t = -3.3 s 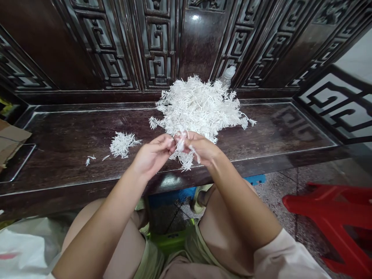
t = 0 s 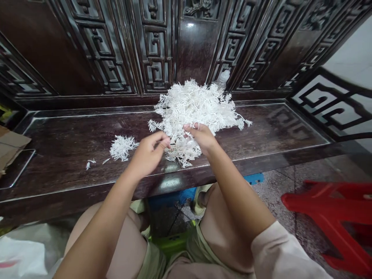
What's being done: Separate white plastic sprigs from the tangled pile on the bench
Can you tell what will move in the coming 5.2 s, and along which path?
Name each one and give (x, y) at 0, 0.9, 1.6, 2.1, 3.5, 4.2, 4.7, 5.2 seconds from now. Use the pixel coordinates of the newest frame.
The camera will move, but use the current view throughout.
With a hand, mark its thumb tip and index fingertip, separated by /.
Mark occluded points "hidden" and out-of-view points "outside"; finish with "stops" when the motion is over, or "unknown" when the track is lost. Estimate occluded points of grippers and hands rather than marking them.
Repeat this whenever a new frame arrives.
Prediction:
white plastic branch with sprigs: (185, 137) (179, 145) (176, 146) (178, 145) (176, 146) (174, 144) (180, 143) (199, 131)
left hand: (171, 141)/(171, 147) (176, 145)/(175, 153) (169, 140)/(170, 146) (165, 140)/(167, 142) (173, 141)/(173, 148) (173, 141)/(170, 148) (175, 145)/(171, 152) (162, 139)/(161, 148)
right hand: (184, 126)/(187, 131) (175, 134)/(179, 139) (174, 135)/(176, 139) (174, 135)/(175, 136) (173, 139)/(174, 143) (172, 140)/(172, 140) (177, 136)/(178, 136) (198, 122)/(198, 123)

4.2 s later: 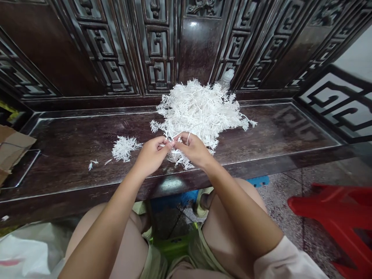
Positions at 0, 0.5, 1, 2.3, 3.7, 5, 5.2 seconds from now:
white plastic branch with sprigs: (175, 146) (181, 145) (201, 132) (181, 146) stops
left hand: (174, 143)/(171, 150) (176, 147)/(172, 154) (162, 141)/(161, 150) (176, 145)/(172, 153) (179, 146)/(178, 152) (166, 144)/(171, 146) (173, 142)/(175, 147)
right hand: (173, 141)/(173, 142) (178, 137)/(179, 138) (200, 123)/(200, 123) (177, 136)/(178, 139) (177, 136)/(178, 138) (175, 135)/(175, 136) (179, 131)/(179, 133)

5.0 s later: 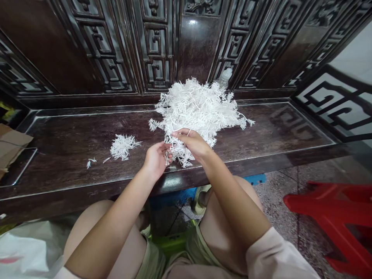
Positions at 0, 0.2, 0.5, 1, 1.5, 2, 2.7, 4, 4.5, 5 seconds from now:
white plastic branch with sprigs: (177, 145) (179, 143) (180, 144) (179, 143) (184, 139) (186, 136) (188, 135) (187, 134) (189, 132) (191, 131)
left hand: (165, 142)/(169, 145) (171, 140)/(173, 146) (176, 145)/(177, 149) (172, 146)/(172, 157) (145, 137)/(145, 139) (139, 133)/(145, 139) (171, 167)/(173, 165) (132, 150)/(127, 153) (119, 158)/(117, 156) (132, 156)/(131, 158)
right hand: (173, 133)/(173, 135) (177, 129)/(178, 132) (177, 131)/(177, 133) (182, 130)/(183, 132) (181, 128)/(183, 130) (186, 126)/(186, 127) (187, 124)/(188, 127) (188, 124)/(186, 126) (191, 122)/(188, 124) (193, 122)/(191, 123)

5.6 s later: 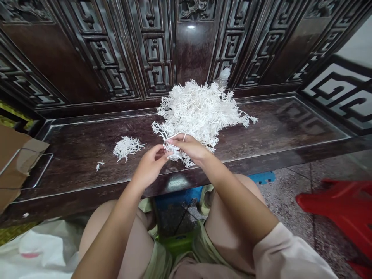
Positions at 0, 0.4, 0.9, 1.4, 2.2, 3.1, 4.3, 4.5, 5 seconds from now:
white plastic branch with sprigs: (173, 149) (169, 145) (164, 145) (167, 152) (165, 151) (165, 154) (164, 154) (168, 155) (168, 151)
left hand: (173, 152)/(171, 151) (160, 145)/(161, 148) (155, 144)/(159, 144) (160, 146)/(164, 144) (165, 146)/(164, 147) (161, 144)/(165, 149) (165, 145)/(161, 148) (166, 145)/(161, 149) (165, 145)/(167, 143)
right hand: (168, 141)/(169, 142) (175, 132)/(176, 144) (182, 155)/(187, 129) (170, 155)/(164, 148) (169, 144)/(168, 146) (170, 144)/(169, 147) (163, 156)/(162, 149) (163, 152)/(166, 153) (169, 141)/(170, 143)

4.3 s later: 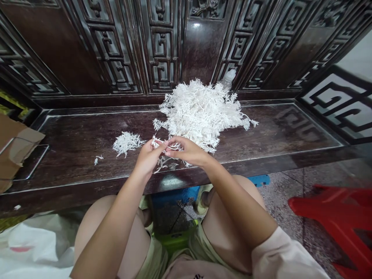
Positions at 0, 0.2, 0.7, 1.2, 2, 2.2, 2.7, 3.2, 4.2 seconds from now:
white plastic branch with sprigs: (167, 150) (171, 152) (171, 147) (174, 147) (178, 147) (173, 145) (175, 147) (179, 148) (170, 149)
left hand: (169, 142)/(164, 145) (170, 141)/(165, 146) (170, 141)/(171, 140) (173, 143)/(173, 149) (178, 145)/(174, 156) (169, 139)/(169, 147) (172, 141)/(171, 147) (175, 145)/(175, 154) (166, 139)/(171, 149)
right hand: (166, 153)/(165, 145) (167, 149)/(169, 150) (173, 137)/(173, 140) (173, 138)/(173, 140) (178, 134)/(178, 136) (175, 136)/(175, 140) (176, 139)/(175, 143) (183, 132)/(183, 136) (169, 143)/(170, 147)

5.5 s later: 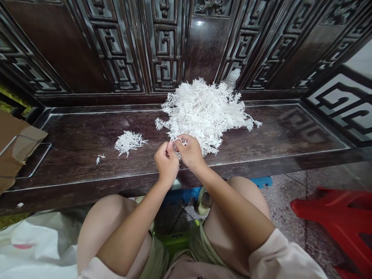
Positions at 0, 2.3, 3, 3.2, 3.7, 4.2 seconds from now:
white plastic branch with sprigs: (176, 148) (175, 150) (172, 152) (174, 152) (172, 151) (166, 152)
right hand: (175, 140)/(175, 145) (171, 141)/(175, 145) (175, 141)/(176, 146) (177, 139)/(178, 141) (179, 140)/(180, 136) (167, 148)/(167, 154)

